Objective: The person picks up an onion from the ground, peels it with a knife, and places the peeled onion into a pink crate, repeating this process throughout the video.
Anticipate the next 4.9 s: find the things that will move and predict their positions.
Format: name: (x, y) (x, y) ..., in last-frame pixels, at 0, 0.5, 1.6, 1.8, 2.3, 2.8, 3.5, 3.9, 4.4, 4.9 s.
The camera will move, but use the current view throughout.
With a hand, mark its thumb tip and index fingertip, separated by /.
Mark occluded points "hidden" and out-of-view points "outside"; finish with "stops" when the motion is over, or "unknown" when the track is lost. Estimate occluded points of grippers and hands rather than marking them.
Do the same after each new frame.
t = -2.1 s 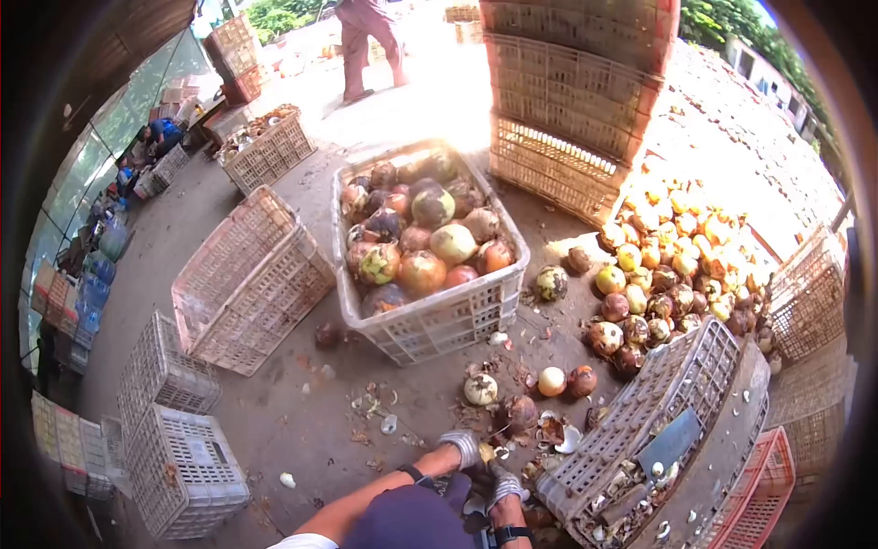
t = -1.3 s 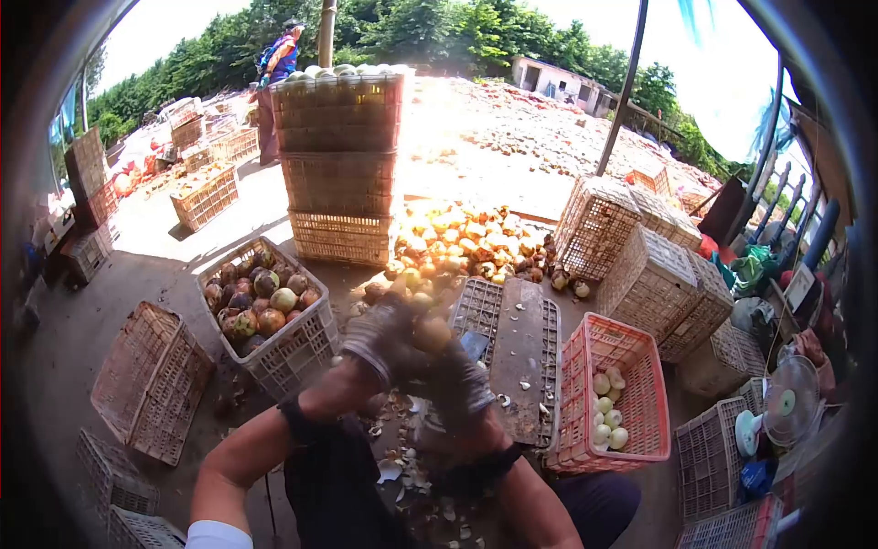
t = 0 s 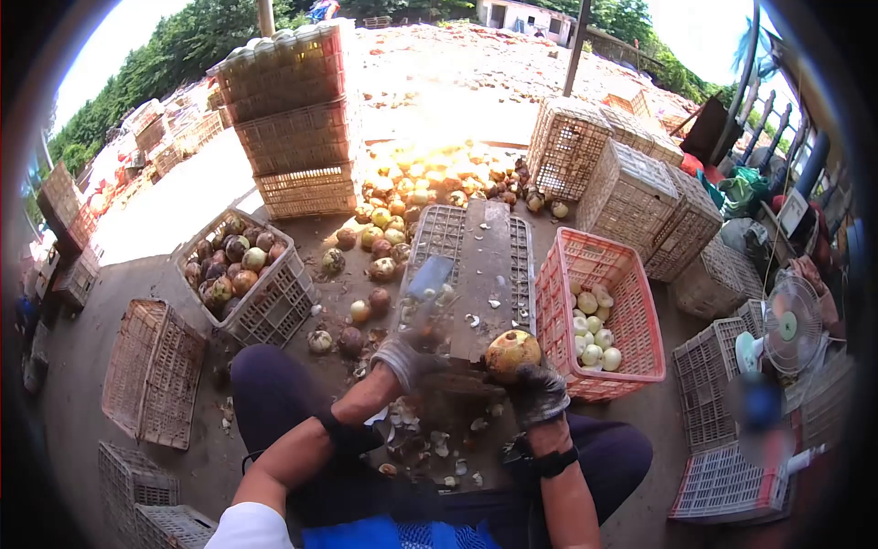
yellow onion: (512, 354) (506, 359) (517, 373) (512, 392) (516, 391) (498, 389) (488, 413) (497, 395) (521, 393) (532, 372)
curved peeling knife: (460, 362) (487, 369) (478, 376) (480, 385) (480, 384) (467, 354) (486, 366) (460, 328) (435, 308) (434, 322)
left hand: (444, 368)/(443, 344) (479, 386)/(467, 375) (463, 383)/(473, 359) (464, 385)/(473, 364) (458, 427)/(473, 416) (471, 382)/(474, 364) (478, 399)/(489, 383) (462, 385)/(476, 369) (453, 365)/(461, 347) (450, 373)/(456, 362)
right hand: (527, 368)/(514, 339) (508, 378)/(504, 341) (509, 403)/(518, 350) (527, 405)/(507, 371) (510, 402)/(512, 385) (517, 388)/(489, 376) (497, 420)/(476, 397) (504, 408)/(491, 380) (513, 408)/(529, 383) (523, 390)/(547, 384)

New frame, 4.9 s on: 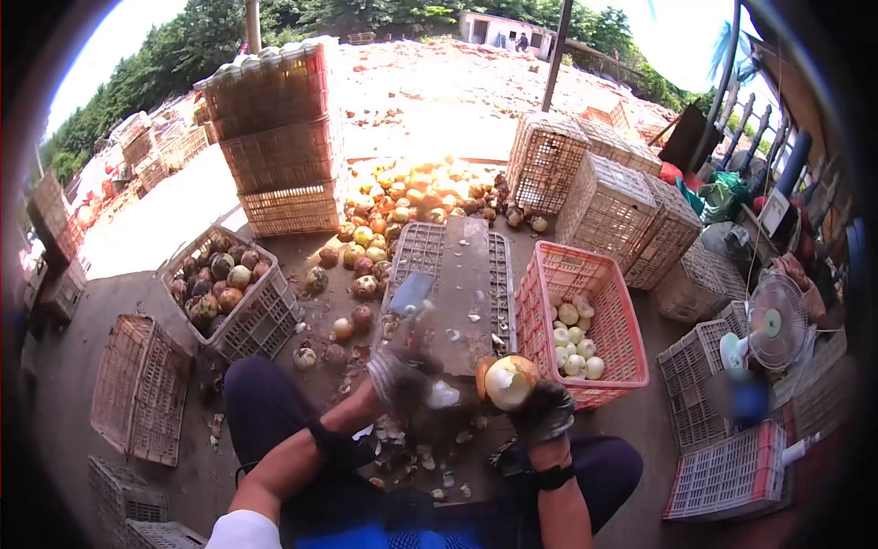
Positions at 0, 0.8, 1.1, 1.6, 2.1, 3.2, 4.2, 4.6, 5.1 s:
yellow onion: (510, 382) (501, 385) (509, 384) (511, 385) (508, 383) (460, 380) (485, 379) (493, 377) (500, 377)
curved peeling knife: (413, 336) (455, 377) (458, 390) (458, 391) (455, 383) (426, 373) (476, 390) hidden hidden
left hand: (430, 385)/(435, 374) (441, 419)/(443, 412) (441, 424)/(443, 416) (444, 427)/(443, 421) (438, 420)/(436, 415) (449, 400)/(453, 370) (456, 408)/(451, 399) (460, 399)/(458, 390) (468, 396)/(466, 389)
right hand: (502, 399)/(526, 392) (499, 401)/(509, 386) (507, 399)/(515, 384) (509, 400)/(524, 392) (509, 402)/(522, 381) (473, 398)/(481, 365) (468, 403)/(483, 363) (472, 394)/(493, 364) (483, 393)/(508, 362)

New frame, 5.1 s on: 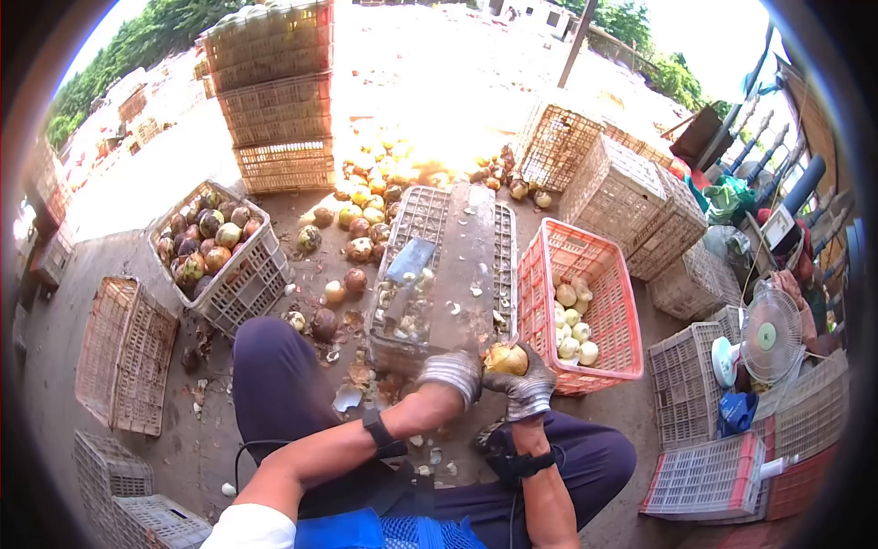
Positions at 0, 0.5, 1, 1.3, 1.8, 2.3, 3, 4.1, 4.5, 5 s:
yellow onion: (505, 361) (521, 356) (517, 360) (506, 364) (513, 370) (521, 373) (521, 370) (525, 370) (519, 387) (506, 378)
curved peeling knife: hidden hidden (496, 380) (482, 376) (481, 362) (479, 332) (481, 386) (485, 383) (427, 297) (477, 329)
left hand: (468, 377)/(466, 369) (436, 366)/(437, 354) (474, 392)/(469, 376) (462, 391)/(463, 374) (466, 369)/(462, 343) (456, 360)/(462, 350) (458, 395)/(463, 377) (464, 388)/(473, 359) (432, 341)/(442, 315) (481, 385)/(479, 358)
right hand: (487, 376)/(514, 345) (516, 378)/(526, 334) (499, 382)/(529, 339) (485, 388)/(509, 346) (510, 387)/(513, 349) (524, 393)/(525, 348) (509, 396)/(527, 350) (507, 396)/(537, 349) (537, 397)/(518, 368) (500, 397)/(510, 365)

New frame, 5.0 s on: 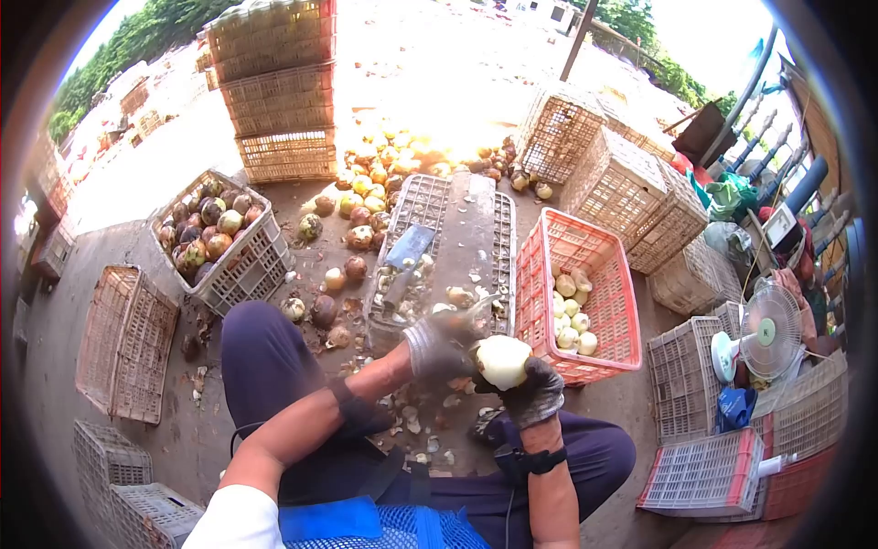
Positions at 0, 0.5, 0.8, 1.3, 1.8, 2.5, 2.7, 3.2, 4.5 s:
yellow onion: (502, 361) (508, 359) (507, 353) (521, 349) (488, 355) (497, 362) (504, 359) (509, 356) (483, 371)
curved peeling knife: (473, 310) (456, 303) (461, 305) (474, 317) (460, 305) (441, 289) (455, 340) (465, 370) (471, 321)
left hand: (476, 367)/(476, 340) (457, 354)/(457, 346) (463, 364)/(460, 354) (472, 367)/(474, 348) (462, 361)/(457, 351) (438, 350)/(437, 343) (443, 365)/(446, 355) (436, 394)/(440, 386) (459, 379)/(464, 363)
right hand: (496, 380)/(506, 349) (532, 350)/(503, 341) (530, 352)/(502, 341) (514, 353)/(509, 335) (507, 366)/(494, 335) (507, 381)/(496, 334) (511, 378)/(509, 330) (516, 376)/(519, 329) (493, 386)/(487, 348)

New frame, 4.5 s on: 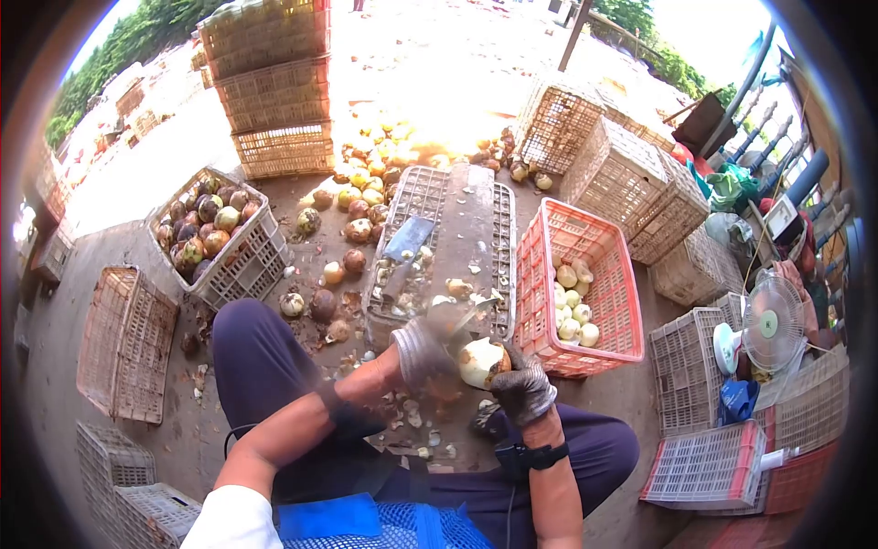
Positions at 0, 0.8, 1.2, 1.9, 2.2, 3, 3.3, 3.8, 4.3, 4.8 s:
yellow onion: (483, 364) (501, 349) (502, 350) (458, 353) (464, 355) (461, 362) (465, 361) (497, 352) (487, 349) (504, 346)
curved peeling knife: (471, 313) (460, 336) (443, 327) (432, 272) (456, 297) (419, 257) (408, 248) (334, 211) (458, 324) (411, 273)
left hand: (459, 373)/(464, 356) (450, 353)/(448, 343) (460, 366)/(455, 359) (441, 325)/(437, 325) (456, 350)/(459, 333) (442, 315)/(440, 309) (424, 304)/(435, 297) (367, 254)/(374, 253) (461, 343)/(449, 331) (418, 314)/(418, 299)
right hand: (493, 380)/(487, 341) (513, 362)/(502, 333) (514, 374)/(506, 331) (450, 381)/(457, 336) (468, 363)/(459, 340) (481, 369)/(458, 338) (478, 369)/(457, 338) (502, 363)/(494, 335) (480, 357)/(497, 329) (530, 339)/(505, 329)

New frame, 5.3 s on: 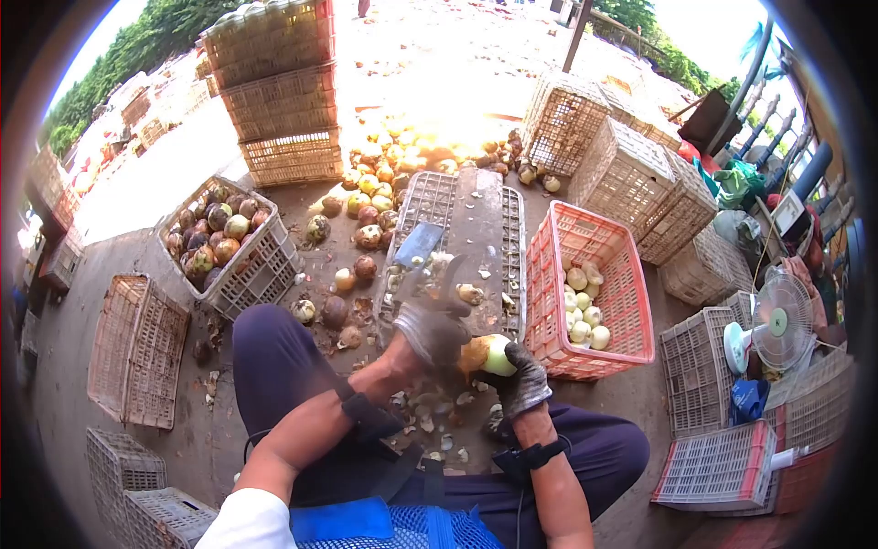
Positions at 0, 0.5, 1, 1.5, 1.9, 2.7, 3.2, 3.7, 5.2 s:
yellow onion: (495, 354) (492, 357) (502, 353) (607, 305) hidden hidden hidden hidden hidden
curved peeling knife: (450, 277) (459, 299) (400, 252) (332, 223) (203, 230) (280, 279) (316, 299) (300, 200) (484, 381)
dark reddish-brown onion: (335, 312) (335, 312) (335, 312) (335, 312) (335, 312) (335, 301) (327, 323) (322, 228) (511, 352)
left hand: (457, 345)/(462, 331) (459, 366)/(465, 352) (415, 303)/(416, 295) (347, 266)/(348, 248) (220, 265)/(217, 256) (338, 295)/(331, 302) (324, 324)/(320, 320) (296, 245)/(297, 224) (463, 406)/(461, 381)
right hand: (514, 347)/(495, 339) (506, 350)/(495, 338) (529, 338)/(503, 338) (624, 312)/(598, 304) (485, 337)/(483, 340) (351, 329)/(347, 336) (333, 315)/(326, 314) (318, 263)/(321, 242) (503, 378)/(522, 328)

